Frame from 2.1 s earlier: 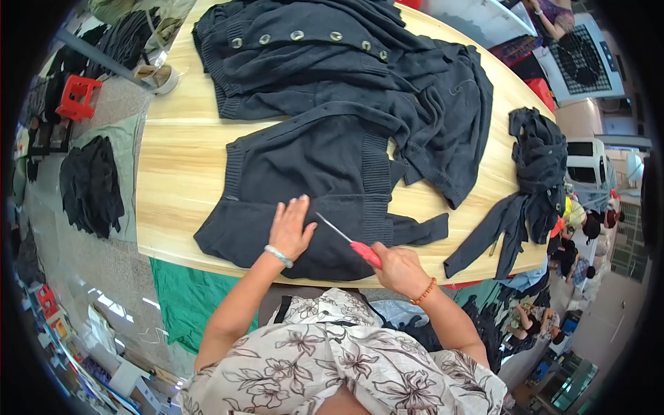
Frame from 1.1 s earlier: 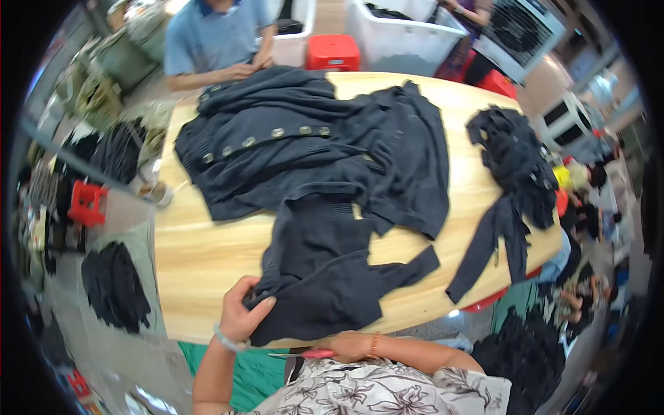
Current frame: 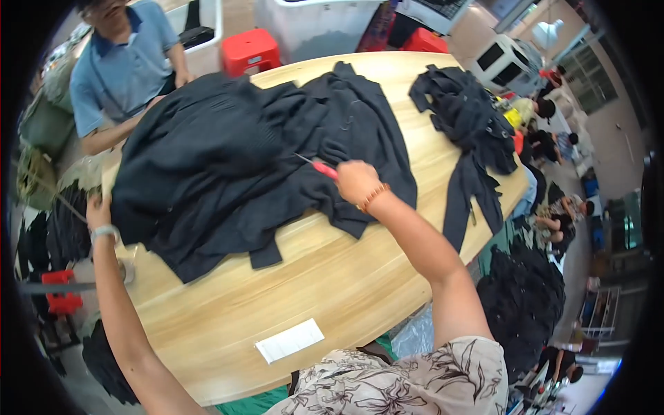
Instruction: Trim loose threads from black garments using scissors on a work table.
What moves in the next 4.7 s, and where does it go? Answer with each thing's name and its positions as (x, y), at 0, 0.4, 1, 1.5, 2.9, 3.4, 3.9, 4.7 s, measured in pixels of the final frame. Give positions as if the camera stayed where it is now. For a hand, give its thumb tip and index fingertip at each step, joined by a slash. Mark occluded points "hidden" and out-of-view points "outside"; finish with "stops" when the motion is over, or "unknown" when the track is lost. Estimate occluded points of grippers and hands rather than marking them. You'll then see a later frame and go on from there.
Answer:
red air blow gun with metal nozzle: (324, 169) (420, 200) (389, 305) (413, 210) (441, 286) (378, 323) (340, 340) (376, 335)
black knit cardigan: (202, 145) (239, 174) stops
black buttoned cardigan: (353, 135) (380, 156) (397, 213) (346, 300) (339, 322) (337, 323) (334, 325) (344, 322)
left hand: (106, 192)/(99, 193) (340, 265)/(343, 237) (360, 304)/(366, 297) (260, 338)/(261, 336) (277, 345)/(273, 333) (276, 339)/(269, 331) (274, 335)/(260, 329) (316, 330)/(308, 322)
right hand: (342, 178)/(344, 178) (421, 216)/(427, 215) (397, 316)/(396, 311) (408, 227)/(417, 224) (452, 290)/(451, 285) (387, 328)/(376, 317) (348, 346)/(346, 335) (382, 341)/(379, 332)

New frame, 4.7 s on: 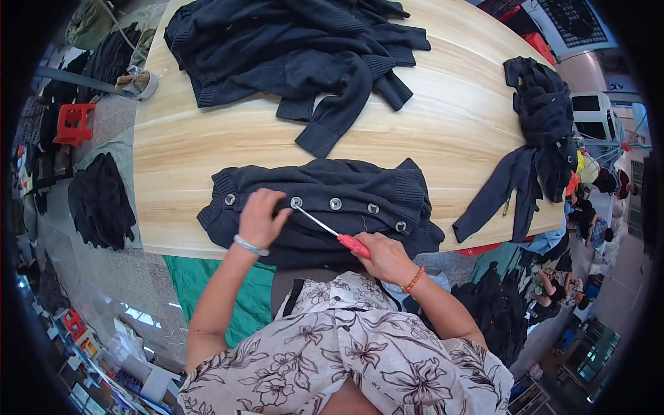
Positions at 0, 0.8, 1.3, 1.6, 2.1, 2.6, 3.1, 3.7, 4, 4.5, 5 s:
red air blow gun with metal nozzle: (351, 244) (384, 248) (399, 257) (404, 259) (421, 271) (383, 244) (450, 194) (450, 199) (484, 114) (423, 185) (489, 143)
black buttoned cardigan: (324, 210) (338, 208) (343, 211) (339, 210) (344, 214) (332, 211) (338, 172) (345, 172) (342, 149) (347, 162) (341, 146)
left hand: (288, 211)/(282, 197) (335, 208)/(332, 194) (359, 211)/(357, 202) (361, 206)/(360, 199) (385, 222)/(389, 213) (303, 212)/(303, 186) (225, 191)/(211, 174) (196, 205)/(196, 201) (188, 136)/(193, 133) (248, 221)/(241, 191) (204, 157)/(197, 137)
right hand: (355, 254)/(356, 242) (387, 258)/(392, 251) (401, 267)/(403, 259) (408, 270)/(411, 264) (423, 282)/(427, 277) (391, 255)/(388, 231) (442, 200)/(449, 208) (443, 219)/(439, 207) (472, 125)/(471, 128) (401, 200)/(414, 194) (467, 155)/(468, 159)

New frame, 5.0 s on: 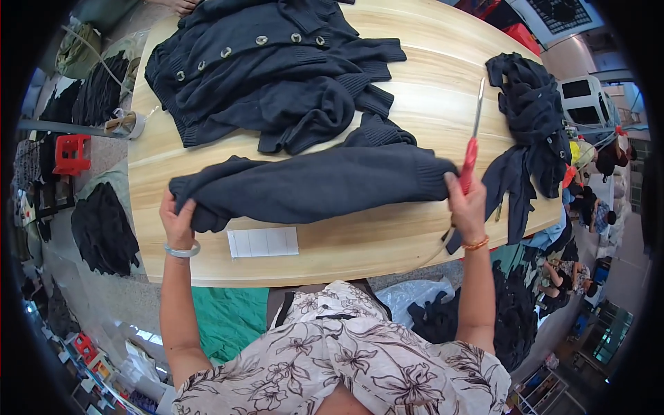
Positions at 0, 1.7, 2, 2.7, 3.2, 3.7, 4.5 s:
red air blow gun with metal nozzle: (470, 159) (491, 65) (404, 173) (409, 197) (321, 196) (352, 201) (443, 217)
black buttoned cardigan: (316, 182) (325, 164) (303, 180) (306, 179) (319, 173) (327, 177) (316, 226)
left hand: (192, 199)/(184, 180) (141, 122)/(155, 118) (222, 182)/(218, 175) (203, 180)/(210, 174) (216, 195)/(213, 187) (231, 182)/(242, 169) (207, 278)/(212, 275)
right hand: (447, 174)/(449, 176) (484, 74)/(485, 78) (395, 196)/(398, 186) (407, 223)/(401, 216) (319, 228)/(336, 205) (363, 221)/(365, 213) (427, 250)/(428, 246)

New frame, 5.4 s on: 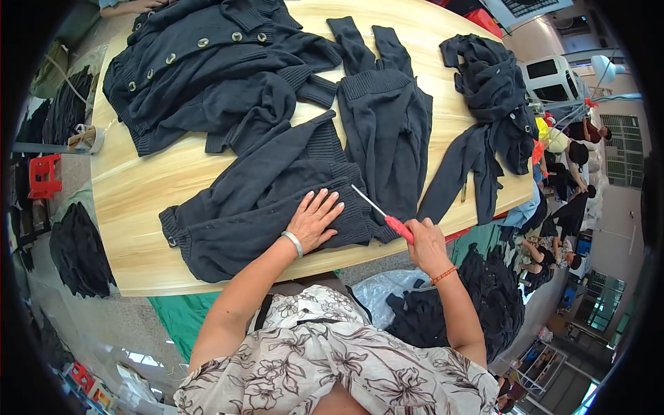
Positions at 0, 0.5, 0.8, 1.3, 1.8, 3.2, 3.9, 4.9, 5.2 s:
red air blow gun with metal nozzle: (396, 226) (273, 258) (387, 225) (319, 252) (294, 253) hidden hidden (333, 222) (350, 203)
black buttoned cardigan: (275, 207) (265, 207) (265, 207) (257, 211) (255, 213) (193, 309) (203, 10) (207, 52) (207, 52)
black buttoned cardigan: (386, 140) (386, 140) (386, 140) (386, 140) (386, 140) (386, 140) (386, 140) (351, 150) (293, 188)
left hand: (334, 232)/(343, 205) (336, 231)/(345, 204) (340, 230)/(346, 203) (226, 232)/(215, 216) (200, 234)/(172, 232) outside (65, 61)/(69, 50) (254, 231)/(265, 209) (182, 237)/(182, 223)
right hand: (409, 236)/(409, 228) (301, 263)/(300, 252) (398, 238)/(403, 231) (337, 261)/(328, 247) (310, 257)/(299, 245) (250, 259)/(242, 245) (316, 45)/(316, 36) (338, 232)/(337, 225) (365, 214)/(364, 206)

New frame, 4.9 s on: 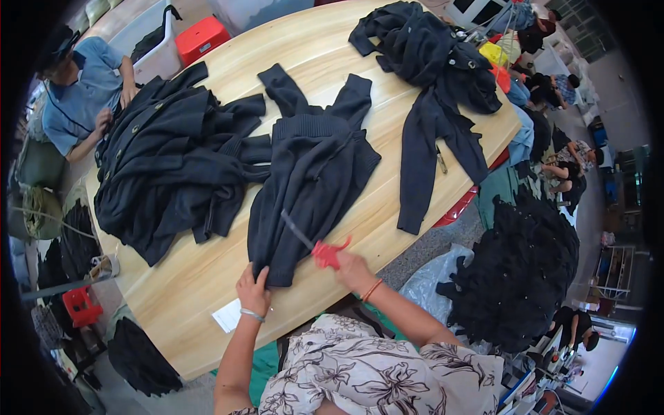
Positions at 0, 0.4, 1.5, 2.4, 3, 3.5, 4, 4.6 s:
red air blow gun with metal nozzle: (326, 254) (336, 230) (283, 155) (389, 181) (295, 288) (306, 287) (326, 282) (347, 271)
black buttoned cardigan: (309, 187) (278, 242) (280, 256) (280, 256) (278, 261) (285, 252) (284, 250) (287, 247)
left hand: (266, 289)/(265, 268) (213, 317)/(208, 305) (225, 310)/(211, 304) (244, 305)/(234, 295) (239, 298)/(231, 293) (260, 285)/(251, 276) (269, 273)/(259, 265) (290, 260)/(282, 248)
right hand: (334, 261)/(332, 255) (355, 233)/(350, 226) (278, 183)/(292, 172) (397, 195)/(397, 185) (307, 294)/(305, 282) (322, 292)/(314, 282) (335, 288)/(330, 278) (353, 278)/(353, 269)

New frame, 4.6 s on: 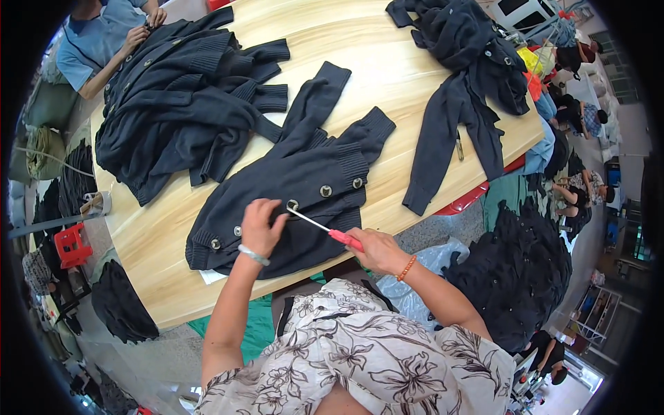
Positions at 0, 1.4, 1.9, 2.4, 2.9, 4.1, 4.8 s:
red air blow gun with metal nozzle: (343, 239) (393, 232) (397, 224) (342, 255) (358, 235) (244, 238) (420, 217)
black buttoned cardigan: (285, 202) (288, 206) (283, 210) (276, 214) (280, 213) (253, 171) (252, 240)
left hand: (285, 217)/(280, 203) (350, 189)/(353, 182) (348, 191)/(349, 179) (210, 277)/(194, 271) (199, 260)/(192, 254) (232, 255)/(230, 242) (174, 317)/(175, 298)
right hand: (348, 248)/(350, 238) (396, 241)/(401, 237) (396, 234)/(402, 233) (350, 265)/(352, 251) (365, 245)/(355, 234) (252, 258)/(255, 241) (413, 235)/(402, 220)

